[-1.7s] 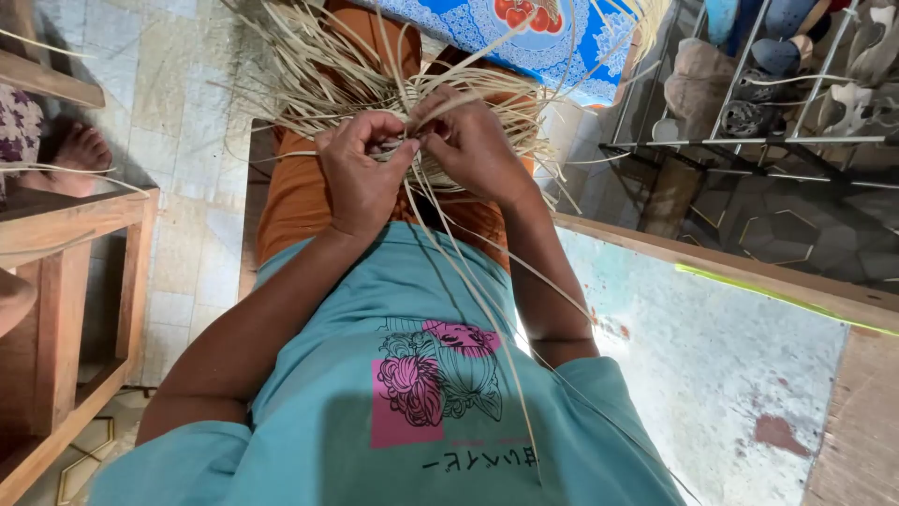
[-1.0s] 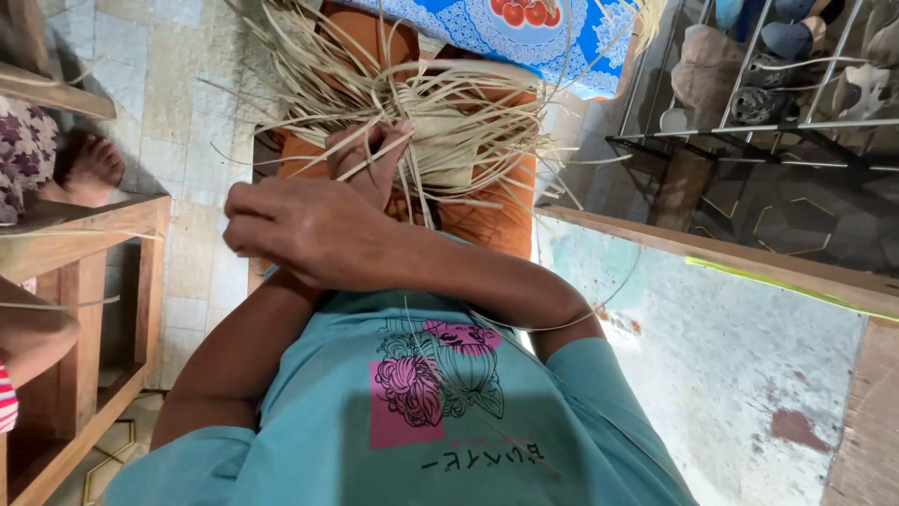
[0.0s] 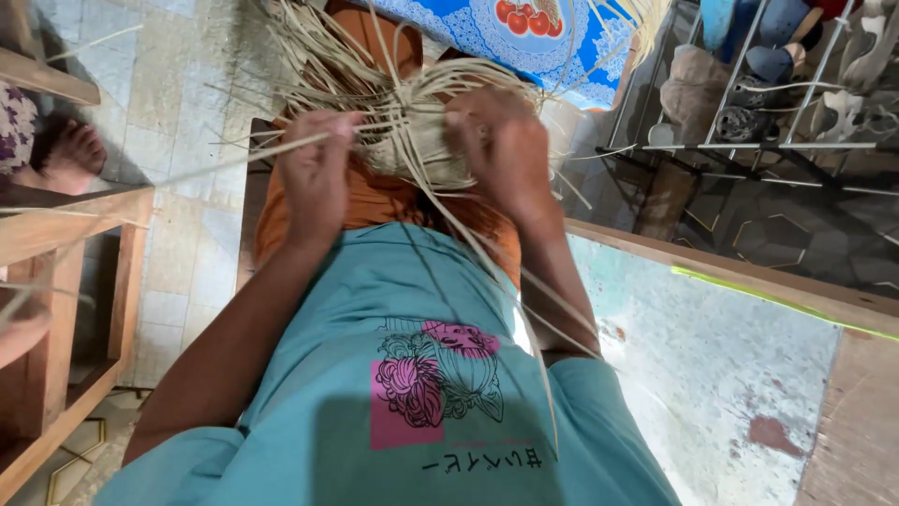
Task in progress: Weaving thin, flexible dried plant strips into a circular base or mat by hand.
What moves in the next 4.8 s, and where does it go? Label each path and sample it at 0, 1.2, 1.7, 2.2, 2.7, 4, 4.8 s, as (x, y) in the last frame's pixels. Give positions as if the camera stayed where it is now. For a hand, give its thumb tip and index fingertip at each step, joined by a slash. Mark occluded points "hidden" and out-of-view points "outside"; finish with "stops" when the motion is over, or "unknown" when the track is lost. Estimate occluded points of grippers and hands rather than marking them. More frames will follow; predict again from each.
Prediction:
partly woven dried plant strip base: (403, 119) (396, 152) (408, 131) (410, 105) (402, 102) stops
left hand: (343, 122)/(351, 124) (369, 181)/(371, 185) (389, 166)/(383, 178) (389, 136)/(389, 143) (384, 140)/(391, 136) (397, 131)/(396, 141) (398, 129)/(388, 144)
right hand: (453, 109)/(452, 113) (422, 208)/(452, 145) (454, 181)/(469, 114) (457, 140)/(485, 118) (427, 176)/(387, 184) (481, 109)/(482, 116) (396, 90)/(403, 109)

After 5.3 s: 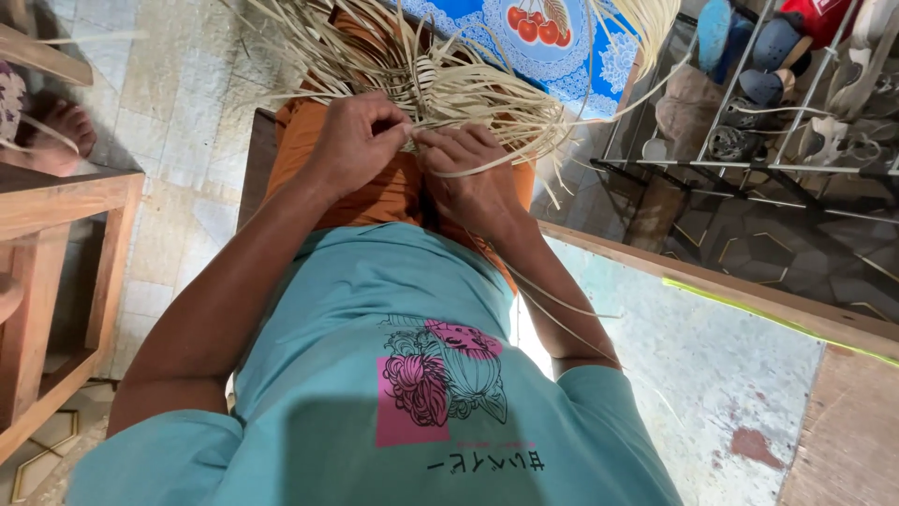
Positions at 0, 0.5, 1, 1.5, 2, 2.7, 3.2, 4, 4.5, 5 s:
left hand: (410, 123)/(410, 130) (411, 131)/(415, 136) (414, 131)/(411, 136) (410, 138)/(412, 141) (421, 147)/(419, 146) (416, 142)/(416, 142) (418, 140)/(418, 140) (416, 133)/(411, 147) (413, 132)/(382, 151) (410, 133)/(408, 139)
right hand: (429, 164)/(426, 158) (431, 154)/(426, 142) (425, 166)/(429, 165) (432, 178)/(417, 166) (424, 164)/(427, 161) (437, 168)/(424, 164) (428, 159)/(441, 158) (423, 106)/(421, 125) (418, 133)/(410, 102) (433, 147)/(442, 158)

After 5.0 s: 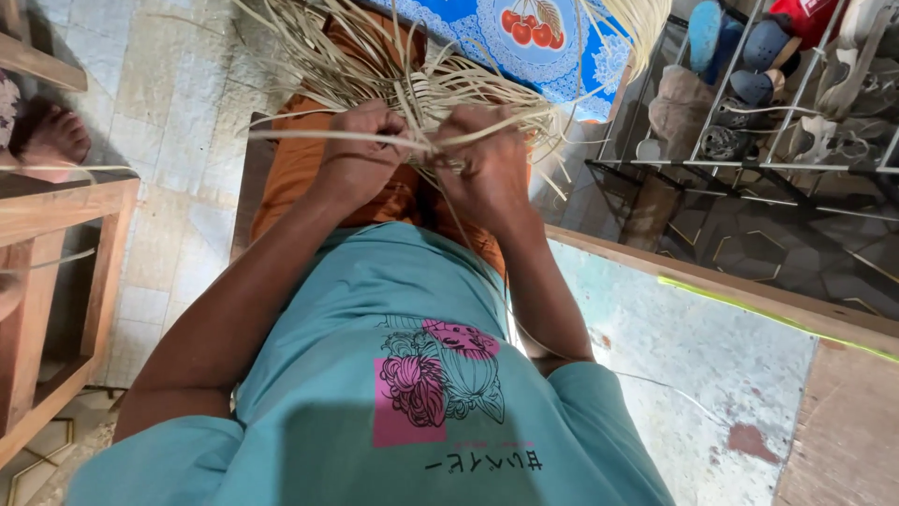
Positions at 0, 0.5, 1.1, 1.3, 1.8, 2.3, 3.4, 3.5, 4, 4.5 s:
partly woven dried plant strip base: (413, 107) (421, 109) (417, 107) (415, 104) (418, 101) (416, 102) (420, 98) (420, 95) (421, 95) (432, 108)
left hand: (406, 136)/(404, 142) (411, 140)/(405, 151) (413, 138)/(406, 147) (417, 140)/(408, 137) (413, 140)/(408, 147) (416, 139)/(393, 156) (423, 128)/(404, 114) (430, 127)/(408, 114) (421, 123)/(412, 119) (428, 112)/(423, 136)
right hand: (429, 150)/(438, 160) (452, 152)/(465, 173) (427, 123)/(426, 129) (420, 111)/(414, 120) (430, 121)/(431, 140) (417, 121)/(433, 109) (415, 197)/(417, 190) (430, 166)/(432, 154) (438, 130)/(431, 116) (279, 201)/(272, 198)

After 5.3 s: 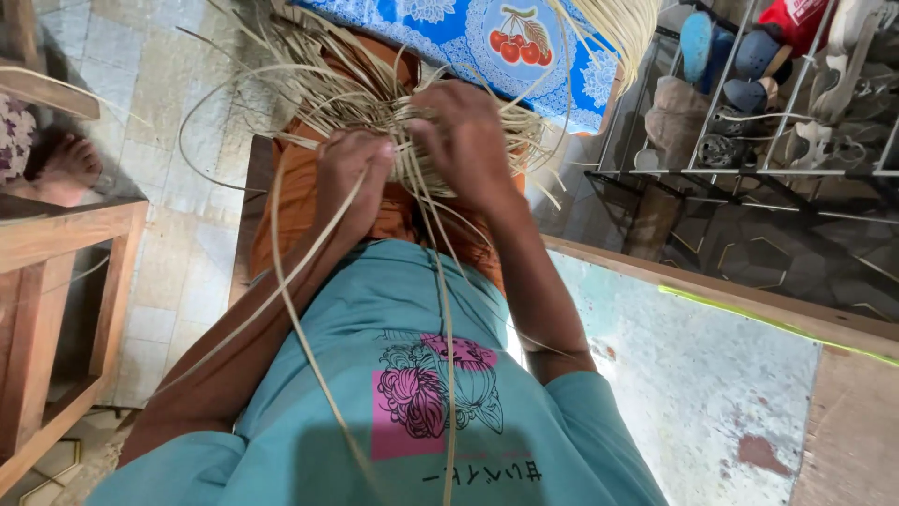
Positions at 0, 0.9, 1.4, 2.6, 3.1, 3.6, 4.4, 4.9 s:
left hand: (385, 145)/(386, 157) (387, 159)/(387, 159) (387, 171)/(390, 177) (401, 168)/(394, 166) (406, 175)/(393, 170) (406, 167)/(399, 166) (401, 159)/(395, 167) (396, 163)/(401, 163)
right hand: (409, 125)/(406, 107) (423, 144)/(422, 126) (405, 172)/(413, 148) (399, 155)/(401, 154) (398, 151)/(396, 144) (421, 152)/(433, 164) (406, 130)/(396, 141) (415, 175)/(415, 175)

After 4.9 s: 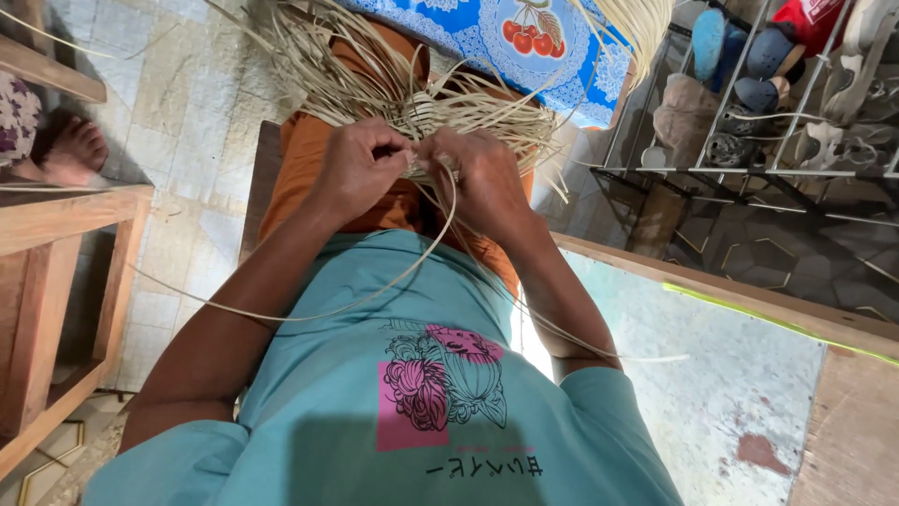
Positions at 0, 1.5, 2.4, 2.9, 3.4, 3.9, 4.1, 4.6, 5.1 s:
left hand: (406, 150)/(410, 151) (413, 157)/(414, 165) (410, 161)/(394, 180) (410, 148)/(408, 157) (413, 151)/(403, 173) (414, 158)/(396, 176) (412, 159)/(396, 174) (405, 153)/(391, 169) (418, 147)/(409, 168)
right hand: (425, 162)/(425, 162) (423, 148)/(418, 157) (412, 119)/(420, 132) (437, 187)/(449, 194) (430, 166)/(431, 166) (426, 132)/(424, 130) (415, 145)/(416, 140) (421, 141)/(432, 145) (598, 220)/(597, 211)

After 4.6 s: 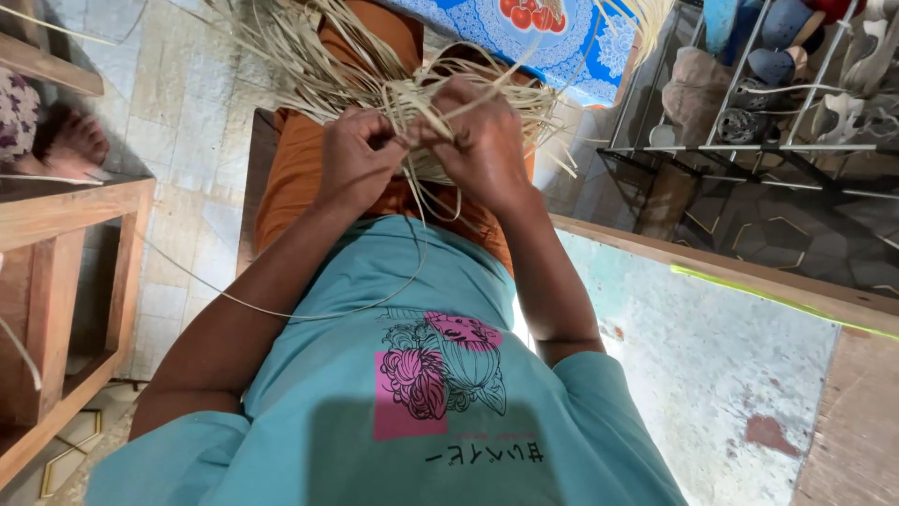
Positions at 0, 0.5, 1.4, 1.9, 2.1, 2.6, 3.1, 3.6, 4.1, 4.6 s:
partly woven dried plant strip base: (407, 110) (416, 119) (411, 107) (412, 106) (417, 110) (404, 111) (391, 115) (402, 114) (413, 121) (406, 143)
left hand: (400, 139)/(386, 157) (412, 133)/(405, 155) (416, 140)/(401, 139) (414, 129)/(405, 127) (411, 128)/(411, 145) (405, 119)/(394, 154) (410, 124)/(396, 166) (348, 141)/(355, 178) (393, 127)/(389, 140) (382, 161)/(376, 166)
right hand: (415, 126)/(426, 130) (596, 203)/(594, 194) (419, 149)/(406, 114) (424, 140)/(421, 127) (411, 127)/(423, 140) (223, 222)/(216, 211) (228, 332)/(214, 347) (452, 110)/(458, 103) (442, 146)/(456, 141) (440, 149)/(464, 152)

